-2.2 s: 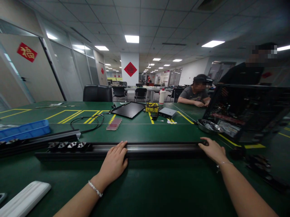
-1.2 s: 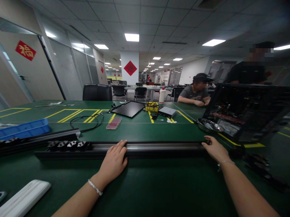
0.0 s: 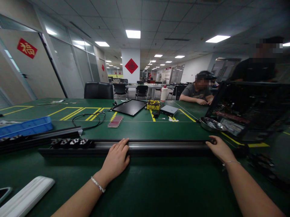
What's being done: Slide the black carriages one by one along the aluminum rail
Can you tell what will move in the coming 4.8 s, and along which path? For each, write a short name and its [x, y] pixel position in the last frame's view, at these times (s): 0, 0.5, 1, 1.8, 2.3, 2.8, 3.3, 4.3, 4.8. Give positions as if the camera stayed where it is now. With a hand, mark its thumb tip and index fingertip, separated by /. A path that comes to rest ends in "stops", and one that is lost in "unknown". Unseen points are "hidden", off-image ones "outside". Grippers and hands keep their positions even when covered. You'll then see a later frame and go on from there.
black carriage block: hidden [215, 142] [216, 142] [217, 142] [218, 142] [219, 142] [221, 142] [232, 145] [237, 149]

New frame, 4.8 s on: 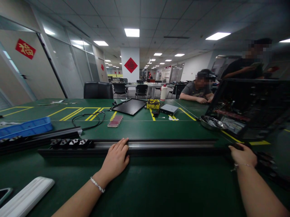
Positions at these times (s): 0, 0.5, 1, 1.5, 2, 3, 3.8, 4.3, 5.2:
black carriage block: [84, 143] [84, 143] [84, 143] [84, 143] [84, 143] [86, 143] [89, 143] [90, 143] [93, 143]
left hand: [126, 155]/[130, 149] [129, 154]/[131, 144] [112, 142]/[112, 131] [99, 141]/[91, 134] [99, 141]/[92, 135] [99, 141]/[95, 137] [98, 142]/[95, 138] [96, 142]/[97, 139] [94, 145]/[95, 136]
right hand: [229, 145]/[234, 144] [230, 149]/[236, 147] [202, 135]/[202, 127] [163, 145]/[160, 138] unknown

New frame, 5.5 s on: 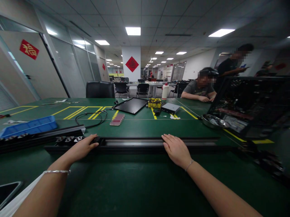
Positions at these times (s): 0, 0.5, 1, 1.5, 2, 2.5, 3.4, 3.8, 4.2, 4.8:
black carriage block: [97, 141] [98, 141] [99, 141] [101, 140] [102, 141] [103, 141] [104, 141] [105, 141] stops
left hand: [97, 143]/[97, 136] [98, 143]/[98, 135] [99, 143]/[99, 136] [100, 142]/[100, 137] [102, 142]/[101, 137] [103, 142]/[103, 136] [104, 142]/[105, 137] [105, 142]/[106, 136] stops

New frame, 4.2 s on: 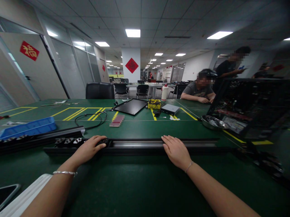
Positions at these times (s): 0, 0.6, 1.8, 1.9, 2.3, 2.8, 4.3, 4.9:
black carriage block: [106, 142] [107, 142] [108, 142] [108, 142] [110, 142] [110, 142] stops
left hand: [105, 143]/[106, 138] [106, 143]/[107, 138] [108, 143]/[108, 138] [108, 143]/[109, 138] [109, 143]/[110, 138] [110, 143]/[110, 138] [111, 144]/[113, 138] [112, 144]/[113, 139]

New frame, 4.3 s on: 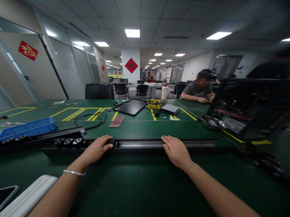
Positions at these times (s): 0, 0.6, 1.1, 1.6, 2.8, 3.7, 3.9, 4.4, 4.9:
black carriage block: [112, 142] [113, 142] [114, 142] [115, 142] [116, 142] stops
left hand: [112, 144]/[113, 139] [113, 144]/[114, 139] [114, 144]/[114, 139] [114, 144]/[115, 139] [116, 144]/[116, 138] stops

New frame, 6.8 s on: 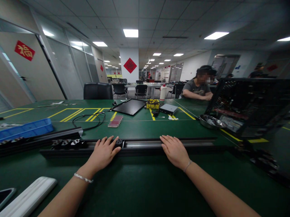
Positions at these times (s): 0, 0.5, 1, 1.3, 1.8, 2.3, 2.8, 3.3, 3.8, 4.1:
black carriage block: [120, 143] [120, 143] [121, 143] [122, 143] [123, 142] [124, 143] [125, 143] stops
left hand: [119, 147]/[118, 138] [120, 149]/[118, 137] [122, 149]/[119, 139] [124, 151]/[120, 140] [122, 153]/[120, 139] [122, 155]/[120, 141] [121, 155]/[122, 141] [122, 155]/[125, 141] stops

